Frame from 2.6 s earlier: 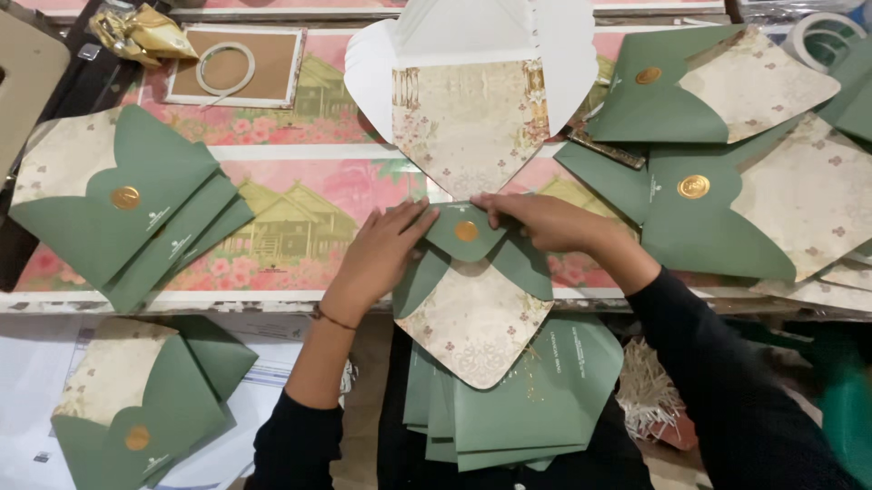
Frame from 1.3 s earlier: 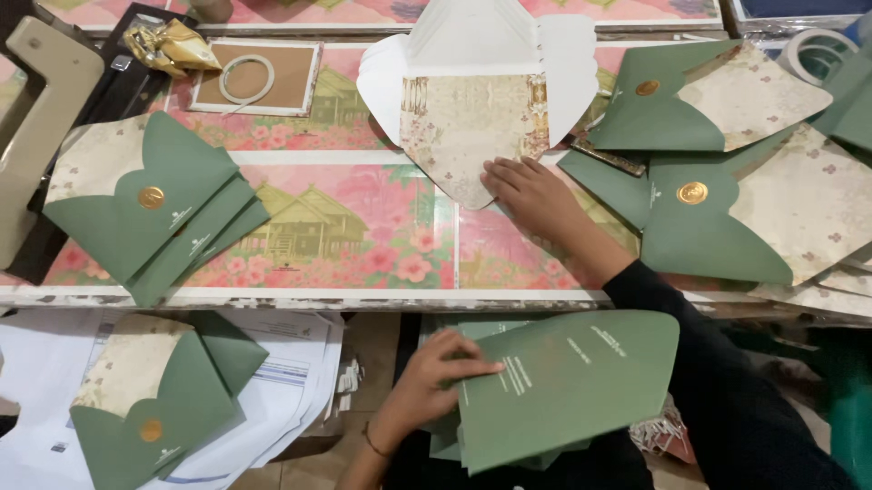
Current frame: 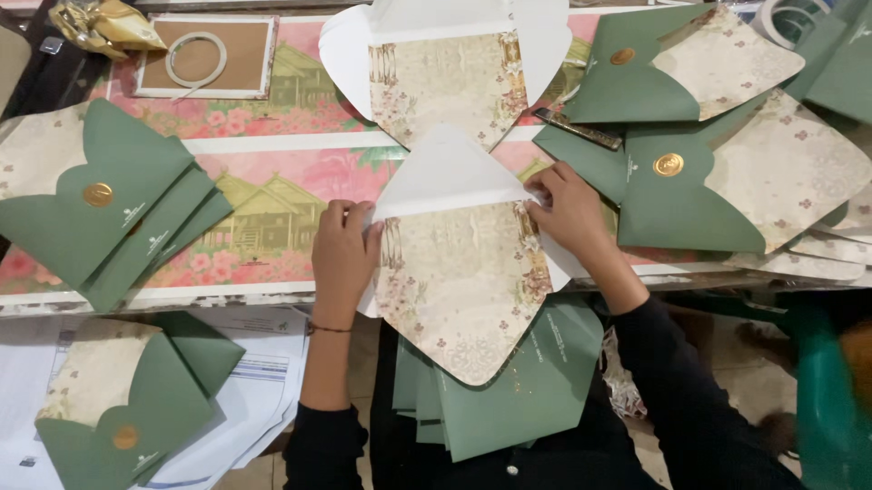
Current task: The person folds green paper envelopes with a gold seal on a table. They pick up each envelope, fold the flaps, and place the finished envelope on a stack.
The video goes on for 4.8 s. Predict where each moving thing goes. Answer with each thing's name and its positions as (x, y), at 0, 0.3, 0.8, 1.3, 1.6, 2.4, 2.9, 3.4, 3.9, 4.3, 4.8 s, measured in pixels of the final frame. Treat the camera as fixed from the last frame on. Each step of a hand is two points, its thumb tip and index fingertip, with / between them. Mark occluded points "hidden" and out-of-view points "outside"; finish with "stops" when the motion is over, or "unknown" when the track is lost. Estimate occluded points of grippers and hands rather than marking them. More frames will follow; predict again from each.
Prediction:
green envelope with gold seal: (459, 259) (457, 259) (457, 258) (461, 258) (461, 257) (459, 240) (460, 244) (461, 251) (459, 255) (459, 255) (476, 275)
left hand: (381, 224)/(369, 206) (382, 225)/(371, 215) (374, 232)/(372, 224) (389, 269)/(384, 238) (404, 266)/(393, 232) (405, 280)/(400, 226) (404, 248)/(370, 218) (423, 236)/(373, 198) (430, 239)/(435, 195) (442, 230)/(436, 192) (453, 250)/(426, 198)
right hand: (525, 210)/(529, 188) (525, 206)/(529, 194) (532, 212)/(530, 197) (537, 245)/(529, 217) (516, 253)/(513, 218) (526, 281)/(501, 207) (512, 239)/(507, 170) (509, 240)/(491, 196) (504, 238)/(467, 205) (486, 213)/(492, 167) (500, 234)/(473, 231)

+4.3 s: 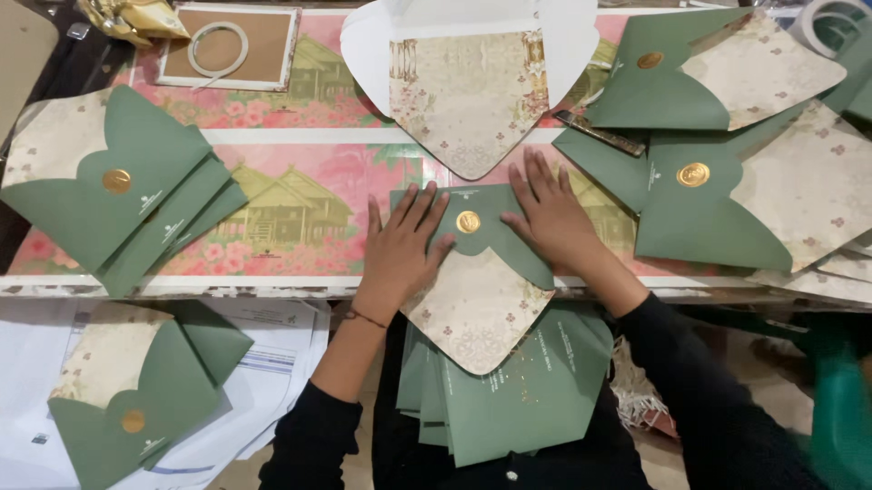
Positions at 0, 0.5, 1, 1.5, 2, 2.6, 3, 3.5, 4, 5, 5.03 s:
green envelope with gold seal: (471, 259) (488, 281) (555, 390) (529, 385) stops
green envelope with gold seal: (469, 82) (469, 82) (468, 81) (476, 205) (477, 233) (472, 237) stops
left hand: (456, 233)/(452, 194) (466, 254)/(441, 200) (465, 390)/(490, 380) (404, 298)/(423, 281) (395, 205)/(386, 190) (395, 206)/(388, 193) (345, 233)/(328, 214) (416, 250)/(405, 216) (420, 283)/(419, 224) (416, 231)/(391, 210) (418, 231)/(390, 207)
right hand: (501, 218)/(510, 171) (515, 241)/(488, 236) (490, 172)/(470, 138) (523, 261)/(513, 260) (536, 178)/(541, 161) (540, 179)/(548, 180) (629, 192)/(614, 189) (530, 235)/(524, 202) (543, 278)/(520, 207) (523, 233)/(513, 155) (523, 234)/(512, 162)

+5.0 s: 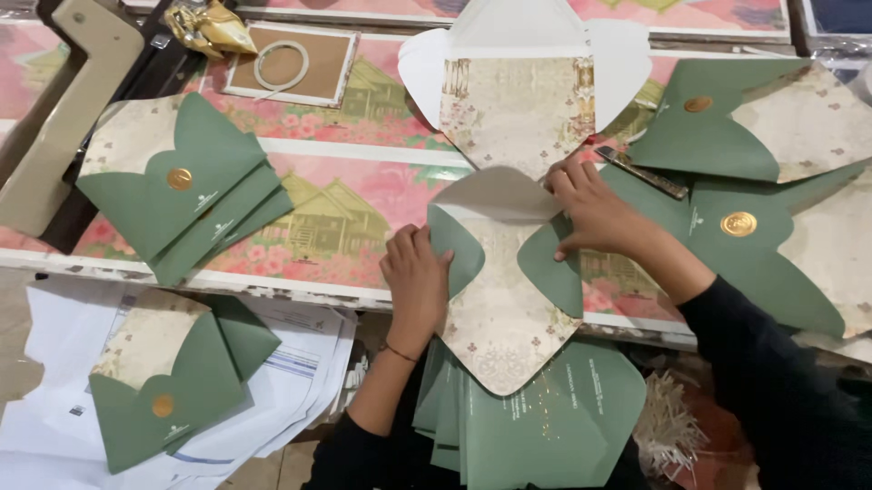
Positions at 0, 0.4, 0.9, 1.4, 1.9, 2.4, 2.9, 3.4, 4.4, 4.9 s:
green envelope with gold seal: (504, 268) (504, 281) (509, 277) (506, 277) (554, 352) (563, 423) (556, 432) stops
green envelope with gold seal: (518, 103) (518, 103) (518, 103) (518, 103) (522, 104) (520, 194) (516, 267) stops
left hand: (452, 255)/(427, 229) (462, 254)/(482, 213) (483, 252)/(480, 215) (491, 245)/(483, 207) (467, 343)/(472, 328) (455, 381)/(495, 373) (444, 224)/(430, 198) (443, 229)/(435, 204) (396, 266)/(399, 234) (464, 274)/(462, 242)
right hand: (556, 268)/(551, 196) (555, 267)/(529, 237) (533, 255)/(532, 195) (494, 306)/(482, 265) (542, 174)/(528, 142) (541, 268)/(524, 256) (575, 225)/(586, 202) (585, 223)/(594, 205) (620, 255)/(606, 240) (570, 264)/(570, 229)

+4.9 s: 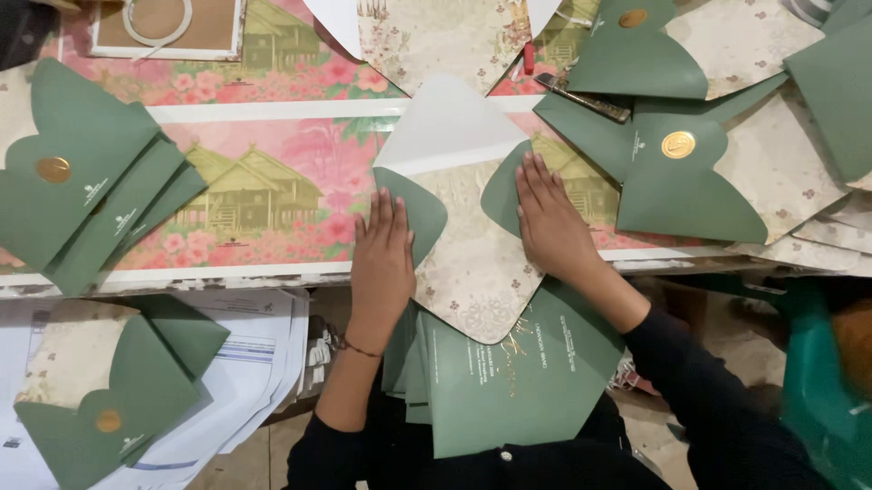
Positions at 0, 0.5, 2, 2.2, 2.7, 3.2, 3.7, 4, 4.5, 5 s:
green envelope with gold seal: (463, 218) (462, 215) (470, 225) (463, 225) (468, 263) (524, 394) (516, 372) stops
green envelope with gold seal: (444, 27) (444, 27) (444, 27) (444, 27) (444, 27) (432, 23) (459, 196) (467, 218) (467, 232) (460, 232)
left hand: (411, 234)/(403, 200) (406, 262)/(409, 202) (420, 207)/(429, 165) (438, 194)/(429, 158) (414, 253)/(400, 226) (433, 368)/(465, 363) (408, 289)/(430, 254) (396, 155)/(379, 133) (387, 190)/(366, 185) (334, 229)/(304, 211)
right hand: (519, 209)/(516, 172) (543, 248)/(515, 179) (493, 194)/(466, 157) (469, 228)/(453, 181) (531, 133)/(512, 114) (457, 112)/(448, 95) (494, 259)/(492, 250) (530, 156)/(544, 129) (527, 164)/(533, 146) (619, 174)/(609, 166)

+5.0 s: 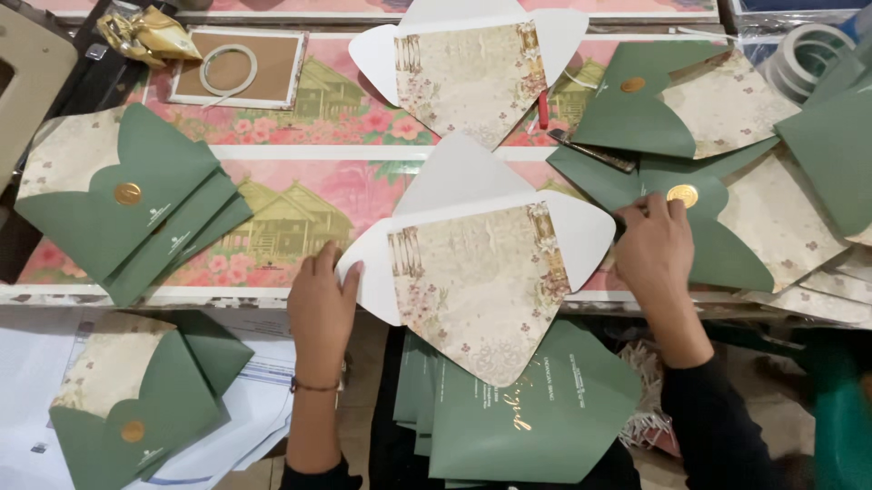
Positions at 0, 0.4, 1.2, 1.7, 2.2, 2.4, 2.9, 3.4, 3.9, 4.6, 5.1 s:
green envelope with gold seal: (478, 263) (467, 258) (460, 254) (460, 253) (461, 261) (460, 263) (460, 262) (466, 281) (529, 391) (525, 405) (525, 405)
green envelope with gold seal: (470, 68) (470, 68) (470, 68) (470, 68) (470, 68) (470, 68) (470, 68) (470, 68) (459, 93) (461, 262) (462, 262)
left hand: (362, 257)/(337, 240) (409, 270)/(395, 237) (409, 304)/(408, 244) (406, 257)/(378, 224) (412, 250)/(384, 199) (414, 248)/(423, 193) (441, 236)/(423, 208) (435, 275)/(404, 251) (429, 369)/(467, 366) (384, 234)/(368, 211) (382, 230)/(377, 217)
right hand: (627, 219)/(618, 212) (537, 254)/(529, 219) (536, 289)/(512, 230) (522, 233)/(517, 194) (519, 232)/(501, 198) (518, 232)/(484, 211) (466, 271)/(457, 224) (503, 163)/(495, 133) (487, 165)/(477, 151) (527, 213)/(530, 192) (527, 211)/(532, 193)

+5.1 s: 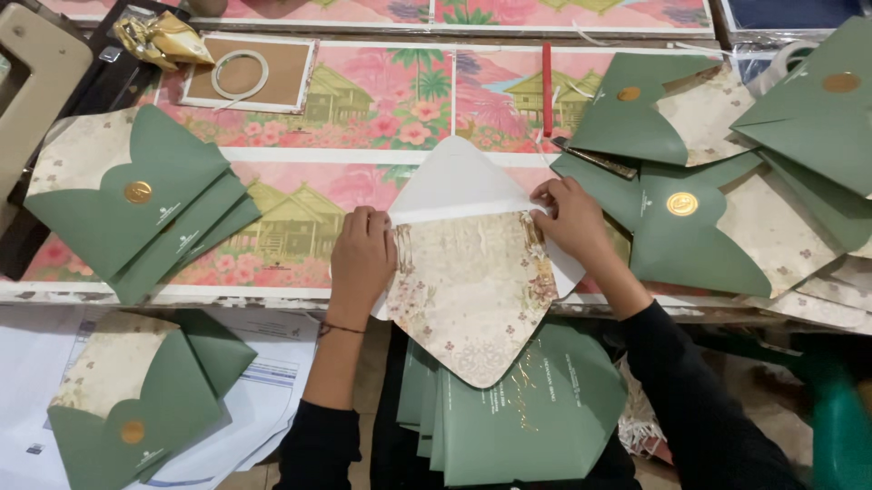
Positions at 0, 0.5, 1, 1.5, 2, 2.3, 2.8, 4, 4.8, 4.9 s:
green envelope with gold seal: (470, 265) (473, 262) (479, 267) (473, 252) (468, 250) (459, 252) (441, 256) (473, 318) (527, 423) (530, 423)
left hand: (391, 233)/(385, 221) (385, 240)/(387, 224) (382, 268)/(370, 237) (416, 273)/(402, 238) (409, 312)/(412, 248) (408, 267)/(412, 241) (401, 259)/(387, 234) (456, 280)/(424, 223) (417, 384)/(407, 353) (436, 380)/(446, 355)
right hand: (532, 217)/(537, 200) (537, 217)/(534, 206) (569, 241)/(555, 225) (517, 263)/(513, 229) (529, 302)/(512, 231) (518, 260)/(516, 232) (511, 248)/(507, 187) (480, 251)/(480, 206) (541, 428)/(494, 410) (528, 433)/(494, 402)

